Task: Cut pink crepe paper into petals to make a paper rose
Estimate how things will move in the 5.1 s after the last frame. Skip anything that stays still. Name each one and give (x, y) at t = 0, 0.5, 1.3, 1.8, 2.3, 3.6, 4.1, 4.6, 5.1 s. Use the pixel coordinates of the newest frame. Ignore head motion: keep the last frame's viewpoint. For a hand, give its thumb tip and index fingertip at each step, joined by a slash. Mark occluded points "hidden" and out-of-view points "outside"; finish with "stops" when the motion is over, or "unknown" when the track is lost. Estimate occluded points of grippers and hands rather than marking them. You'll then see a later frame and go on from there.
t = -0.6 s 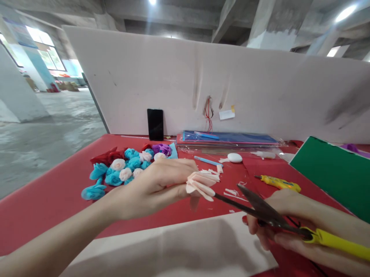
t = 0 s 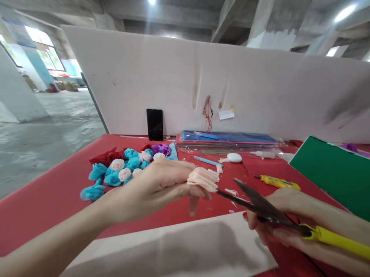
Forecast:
folded pink crepe paper: (203, 180) (203, 181) (203, 181) (202, 182) (214, 194) (229, 244) (232, 241) (231, 237) (228, 233)
scissors with yellow and red handles: (274, 218) (275, 219) (276, 220) (273, 220) (260, 207) (262, 212) (263, 214) (259, 212) (253, 206)
left hand: (206, 189)/(203, 212) (207, 189)/(204, 214) (204, 189)/(203, 215) (201, 183)/(211, 210) (196, 187)/(200, 202) (200, 215)/(188, 256) (201, 221)/(187, 259) (200, 218)/(192, 259) (196, 219)/(198, 242)
right hand: (275, 234)/(249, 220) (272, 238)/(247, 228) (272, 234)/(248, 242) (278, 229)/(252, 208) (250, 207)/(237, 194) (243, 195)/(239, 200) (240, 201)/(238, 202) (239, 203)/(233, 205) (236, 207)/(230, 205)

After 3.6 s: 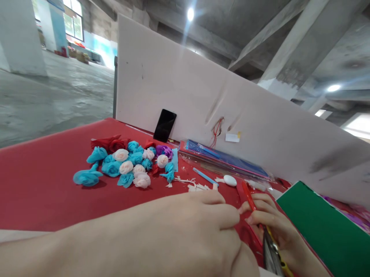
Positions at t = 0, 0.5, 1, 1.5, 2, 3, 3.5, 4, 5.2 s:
folded pink crepe paper: (266, 274) (274, 272) (271, 267) (273, 263) (269, 261) (255, 241) (254, 238) (247, 203) (241, 232)
scissors with yellow and red handles: (270, 246) (271, 249) (266, 245) (261, 238) (260, 236) (269, 249) (272, 249) (271, 241) (325, 230)
left hand: (233, 238)/outside (240, 245)/outside (236, 241)/outside (243, 242)/(231, 265) (235, 238)/(229, 257) (238, 237)/(237, 263) (235, 232)/(234, 262) (242, 209)/(233, 242) (247, 231)/outside
right hand: (249, 224)/(249, 229) (246, 230)/(248, 230) (243, 231)/(242, 232) (242, 235)/(238, 231) (249, 236)/(241, 236) (245, 245)/(235, 237) (255, 245)/(238, 235) (255, 245)/(236, 246) (282, 240)/(266, 220)

